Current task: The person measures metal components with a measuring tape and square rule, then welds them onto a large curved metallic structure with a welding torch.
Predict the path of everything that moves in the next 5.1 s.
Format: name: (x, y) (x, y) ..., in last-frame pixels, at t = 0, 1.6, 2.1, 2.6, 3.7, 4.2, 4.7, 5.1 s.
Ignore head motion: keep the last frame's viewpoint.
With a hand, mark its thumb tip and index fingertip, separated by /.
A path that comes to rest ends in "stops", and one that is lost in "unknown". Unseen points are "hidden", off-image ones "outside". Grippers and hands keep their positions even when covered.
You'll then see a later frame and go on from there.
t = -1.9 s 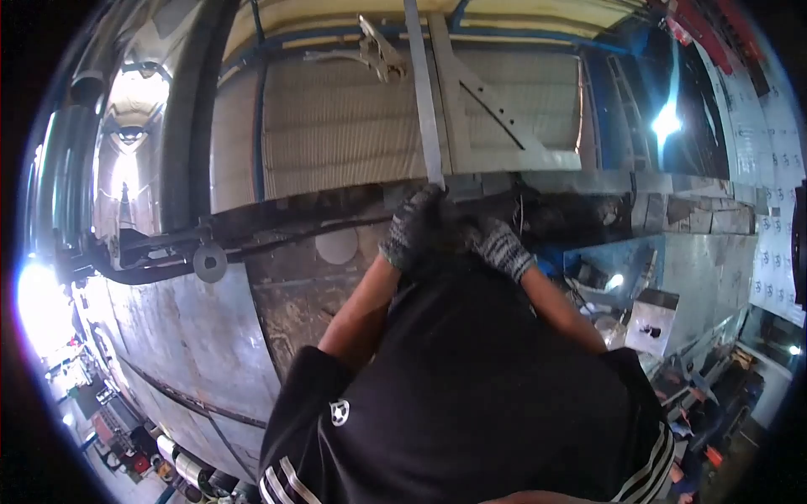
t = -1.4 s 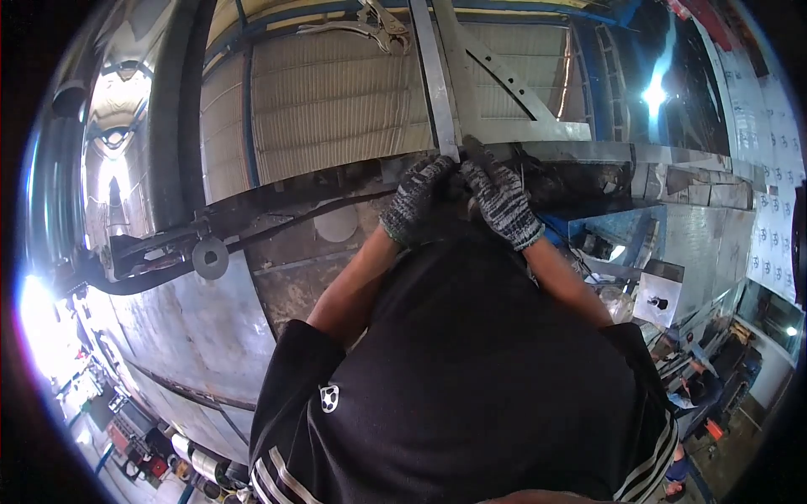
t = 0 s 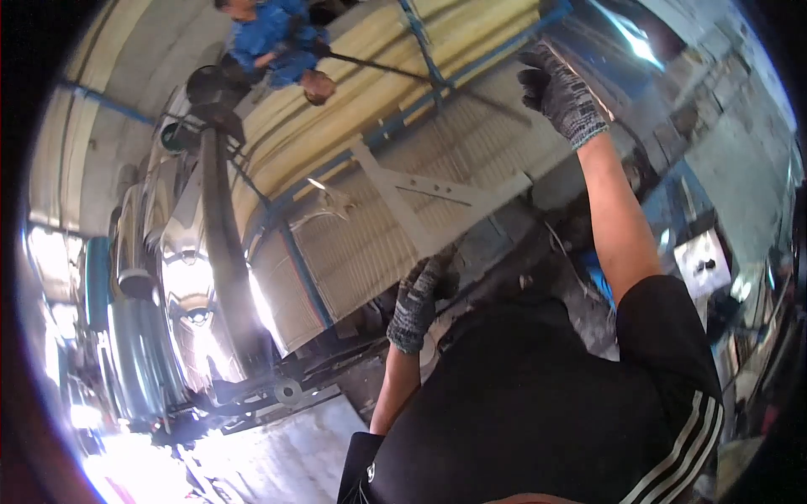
left hand: (443, 275)/(446, 260) (452, 326)/(456, 319) (478, 322)/(479, 319) (506, 291)/(512, 285) (508, 250)/(512, 246) (504, 295)/(501, 288) (477, 303)/(472, 299) (471, 295)/(468, 288)
right hand: (540, 59)/(522, 61) (536, 196)/(536, 193) (537, 295)/(539, 294) (551, 310)/(553, 304) (546, 307)/(551, 305) (543, 309)/(548, 308) (558, 300)/(565, 292) (580, 247)/(578, 241)

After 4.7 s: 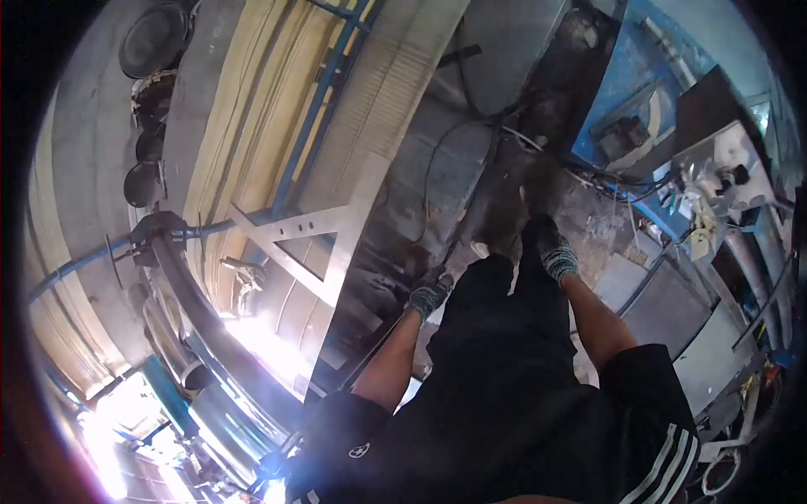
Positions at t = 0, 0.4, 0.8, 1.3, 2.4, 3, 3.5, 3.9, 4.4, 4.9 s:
locking pliers: (246, 278) (246, 278) (246, 278) (246, 278) (246, 278) (256, 271) (245, 329) (251, 339) stops
wide dark metal strip: hidden hidden hidden hidden hidden hidden hidden (70, 209) (162, 276) (193, 361)
left hand: (447, 277)/(443, 270) (426, 287)/(422, 276) (432, 296)/(427, 280) (428, 286)/(426, 267) (362, 344)/(356, 339) (245, 303)/(239, 296) (255, 352)/(252, 351) (252, 374)/(242, 374) (219, 326)/(221, 304) (298, 356)/(280, 347)
right hand: (538, 242)/(547, 225) (533, 183)/(531, 171) (498, 160)/(494, 155) (504, 129)/(500, 117) (314, 105)/(307, 99) (337, 177)/(330, 153) (314, 231)/(308, 207) (222, 232)/(236, 201) (203, 263)/(205, 250) (279, 361)/(282, 343)

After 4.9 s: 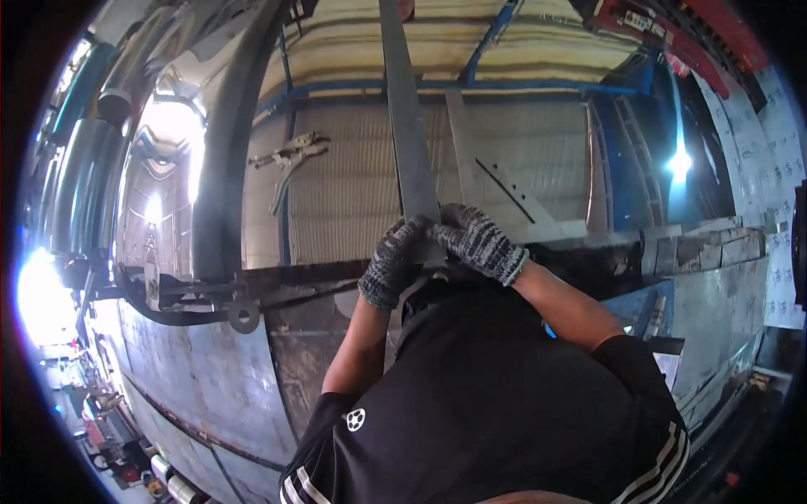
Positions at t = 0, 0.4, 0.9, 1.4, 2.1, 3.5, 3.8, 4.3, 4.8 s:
wide dark metal strip: (406, 120) (434, 156) (448, 169) (450, 184) (446, 157) (447, 206) stops
left hand: (420, 244)/(425, 222) (441, 269)/(447, 262) (462, 291)/(456, 265) (462, 285)/(462, 261) (462, 282)/(462, 263) (446, 279)/(430, 262) (501, 272)/(500, 260) (507, 260)/(490, 242) (483, 244)/(490, 246)
right hand: (431, 233)/(432, 222) (449, 285)/(451, 267) (459, 293)/(458, 278) (465, 291)/(466, 279) (464, 294)/(463, 277) (556, 241)/(553, 215) stops

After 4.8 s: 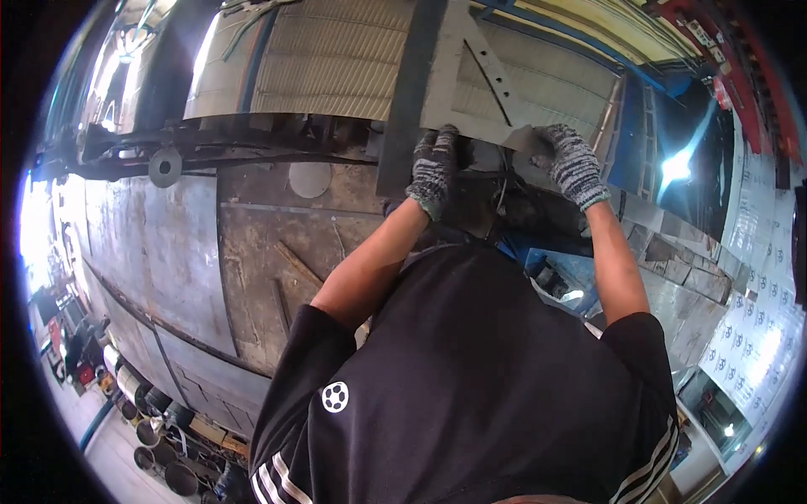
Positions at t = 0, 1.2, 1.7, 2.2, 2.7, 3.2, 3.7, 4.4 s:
wide dark metal strip: (412, 73) (412, 73) (412, 73) (412, 73) (412, 73) (412, 73) outside (426, 48)
left hand: (451, 129)/(459, 135) (445, 130)/(451, 131) (444, 128)/(453, 135) (442, 126)/(452, 132) (442, 129)/(450, 130) (443, 123)/(454, 128) (398, 161)/(396, 147) (400, 139)/(413, 135)
right hand: (538, 160)/(541, 129) (555, 164)/(559, 139) (557, 165)/(560, 138) (559, 162)/(561, 139) (563, 170)/(568, 139) (528, 143)/(532, 115) (532, 145)/(528, 119) (536, 148)/(528, 119)

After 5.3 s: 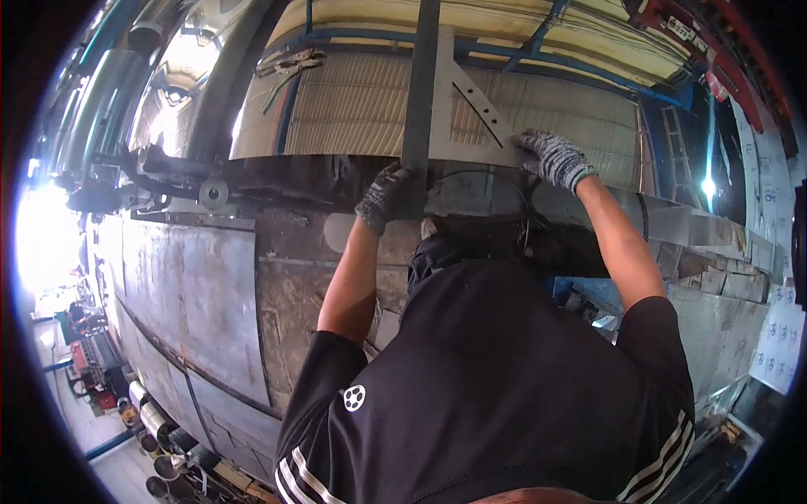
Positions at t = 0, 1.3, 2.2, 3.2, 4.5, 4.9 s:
locking pliers: (290, 67) (290, 67) (298, 100) (370, 185) (377, 178) (363, 185)
wide dark metal strip: (421, 88) (421, 47) (423, 76) (424, 99) (427, 56) (427, 56)
left hand: (418, 195)/(420, 177) (311, 91)/(308, 61) (290, 93)/(304, 94) (366, 177)/(378, 183) (380, 188)/(388, 187) (349, 191)/(360, 187)
right hand: (529, 165)/(520, 139) (430, 216)/(420, 194) (431, 218)/(420, 195) (426, 208)/(415, 189) (330, 210)/(329, 206) (427, 186)/(444, 160)

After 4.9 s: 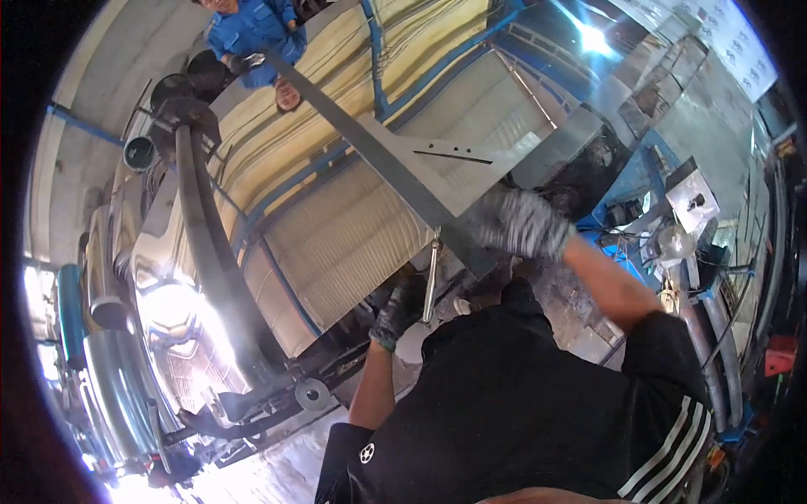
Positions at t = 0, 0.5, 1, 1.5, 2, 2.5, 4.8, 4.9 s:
triangular metal square rule: (450, 149) (481, 152) (584, 262) (668, 309) (694, 276) hidden hidden hidden
left hand: (420, 297)/(423, 287) (409, 376)/(409, 372) (431, 341)/(435, 334) (485, 266)/(485, 264) (515, 308)/(518, 299) (516, 316)/(512, 311) outside unknown
right hand: (487, 232)/(478, 205) (559, 184)/(556, 162) (599, 339)/(613, 323) (657, 338)/(663, 340) (682, 305)/(686, 302) (628, 296)/(629, 297) (490, 297)/(476, 294) (488, 292)/(475, 288)

